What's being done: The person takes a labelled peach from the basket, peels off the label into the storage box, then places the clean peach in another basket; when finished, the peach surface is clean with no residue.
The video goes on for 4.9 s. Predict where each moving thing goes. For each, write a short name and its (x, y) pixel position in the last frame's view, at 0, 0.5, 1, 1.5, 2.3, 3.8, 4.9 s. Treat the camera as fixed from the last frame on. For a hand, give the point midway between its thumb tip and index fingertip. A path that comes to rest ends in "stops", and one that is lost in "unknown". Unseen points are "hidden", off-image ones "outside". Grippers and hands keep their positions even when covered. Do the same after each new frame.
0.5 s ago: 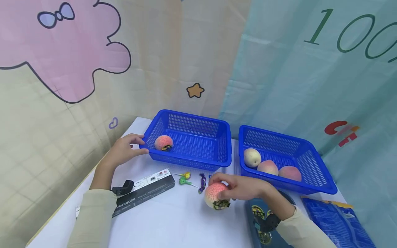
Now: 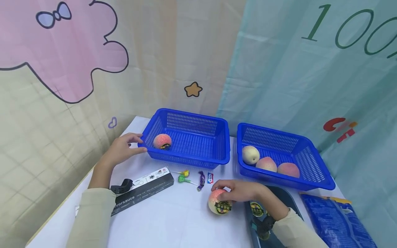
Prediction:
pale yellow-pink peach: (220, 202) (220, 198) (212, 195) (217, 197) stops
round black and gold label: (223, 207) (224, 200) (210, 193) (217, 196) (216, 198) (279, 240) (278, 241)
left hand: (142, 147) (165, 150) (207, 195) (214, 197) stops
right hand: (214, 197) (217, 189) (231, 182) (226, 190) (223, 199) (287, 236) (324, 181)

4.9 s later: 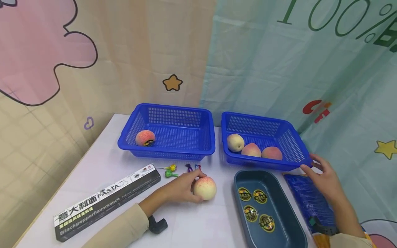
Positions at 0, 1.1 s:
pale yellow-pink peach: (205, 189) (251, 131)
left hand: (204, 192) (251, 132)

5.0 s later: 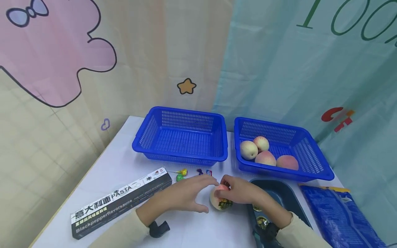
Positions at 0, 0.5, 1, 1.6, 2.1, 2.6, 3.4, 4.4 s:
round black and gold label: (225, 203) (221, 196) (221, 193) (229, 193) (286, 246) outside outside outside
right hand: (217, 193) (225, 182) (228, 194) (238, 194) (292, 238) unknown

